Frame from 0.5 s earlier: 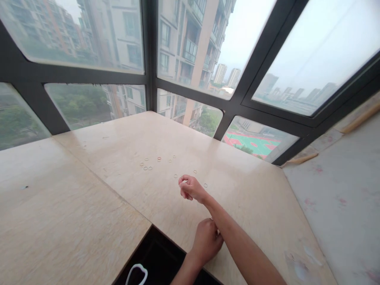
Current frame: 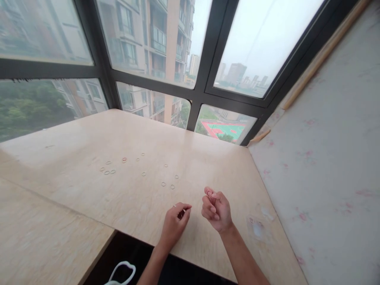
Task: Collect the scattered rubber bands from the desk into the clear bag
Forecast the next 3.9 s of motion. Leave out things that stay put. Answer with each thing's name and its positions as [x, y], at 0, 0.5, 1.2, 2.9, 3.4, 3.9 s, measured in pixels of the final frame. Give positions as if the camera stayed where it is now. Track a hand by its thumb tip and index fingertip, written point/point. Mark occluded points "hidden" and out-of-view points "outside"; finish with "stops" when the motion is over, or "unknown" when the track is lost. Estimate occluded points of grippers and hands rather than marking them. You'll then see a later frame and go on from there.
small rubber band: [207, 194] [262, 225] [267, 224] hidden hidden hidden
red rubber band: [125, 159] [125, 159] [125, 159] [124, 161] [125, 160] [164, 161]
left hand: [189, 209]/[192, 209] [191, 208]/[191, 207] [192, 209]/[190, 206] [123, 160]/[125, 163] [125, 160]/[124, 163] [164, 160]/[164, 160]
right hand: [211, 196]/[211, 197] [266, 230]/[265, 233] [269, 225]/[268, 228] unknown

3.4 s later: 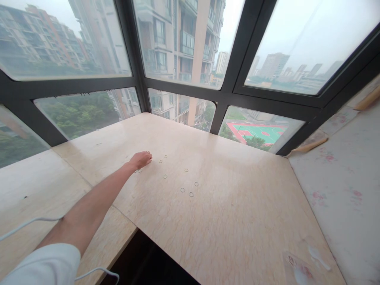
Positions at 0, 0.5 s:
red rubber band: [150, 160] [185, 165]
left hand: [151, 160]/[150, 162] [184, 164]/[185, 165]

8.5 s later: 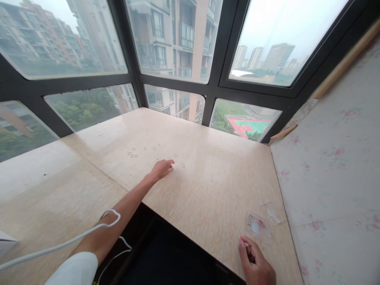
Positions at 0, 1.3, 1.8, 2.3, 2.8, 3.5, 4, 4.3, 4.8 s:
dark rubber band: hidden [239, 200] [256, 219] hidden hidden hidden hidden hidden hidden
dark rubber band: [183, 165] [183, 165] [183, 165] [183, 165] [183, 165] [187, 169] [212, 179] [246, 209] [253, 222]
left hand: [170, 169]/[175, 165] [237, 201]/[238, 201] [253, 221]/[254, 223] [223, 197]/[222, 201] [211, 200]/[214, 201] [213, 197]/[209, 202] [213, 195]/[214, 200] stops
right hand: [241, 244]/[241, 240] [244, 239]/[239, 237] [245, 240]/[239, 238] [244, 239]/[241, 238] [187, 167]/[187, 166] [189, 172]/[189, 172] [212, 177]/[214, 181] [245, 204]/[250, 213] [254, 221]/[256, 224]

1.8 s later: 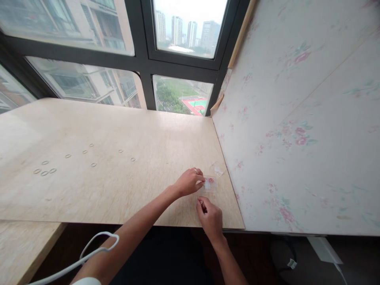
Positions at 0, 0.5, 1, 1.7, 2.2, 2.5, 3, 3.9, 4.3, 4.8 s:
dark rubber band: [133, 159] [133, 159] [133, 159] [138, 162] [163, 163] [196, 177] [204, 184] hidden hidden hidden
left hand: [204, 183]/[205, 185] [177, 176]/[178, 179] [168, 183]/[171, 182] [168, 180]/[166, 185] [168, 177]/[171, 181] [169, 177]/[172, 180] [169, 177]/[171, 180] [145, 168]/[147, 163] [89, 166]/[93, 161] [89, 169]/[96, 166]
right hand: [200, 201]/[197, 201] [199, 201]/[198, 201] [130, 161]/[131, 161] [140, 166]/[141, 165] [162, 162]/[165, 164] [194, 173]/[200, 178] [204, 183]/[207, 184] [198, 200]/[199, 200] stops

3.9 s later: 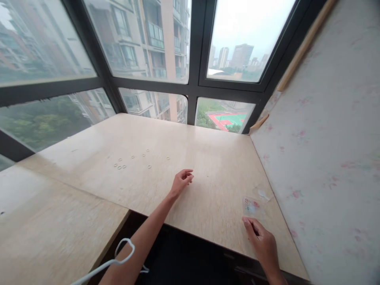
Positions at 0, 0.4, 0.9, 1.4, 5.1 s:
green rubber band: [124, 167] [124, 167] [124, 167] [124, 167] [140, 177]
left hand: [193, 176]/[193, 172] [148, 167]/[150, 163] [148, 169]/[152, 167] [153, 172]/[155, 172] [191, 188]/[190, 184]
right hand: [245, 221]/[243, 222] [243, 223]/[242, 222] [243, 224]/[242, 223] [243, 224]/[242, 223] [141, 179]/[140, 179]

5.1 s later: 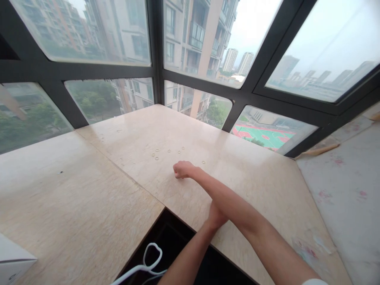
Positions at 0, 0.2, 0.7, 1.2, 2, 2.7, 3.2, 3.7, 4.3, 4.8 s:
green rubber band: [175, 173] [183, 175] [238, 191] [300, 257] [303, 257] [303, 257] [303, 257] [303, 257] hidden hidden
green rubber band: [157, 158] [157, 158] [157, 158] [157, 158] [157, 158] [156, 159] [156, 160] [178, 161] [252, 190] [309, 244]
left hand: [235, 205]/[231, 199] [233, 202]/[232, 199] [233, 200]/[235, 203] [237, 203]/[238, 202] [238, 202]/[238, 202] [172, 156]/[171, 154] [158, 161]/[157, 163] [179, 163]/[178, 163] [257, 191]/[257, 193] [309, 245]/[313, 248]
right hand: [178, 175]/[177, 175] [185, 179]/[183, 178] [243, 190]/[241, 198] [311, 259]/[300, 254] [296, 265]/[284, 258] unknown

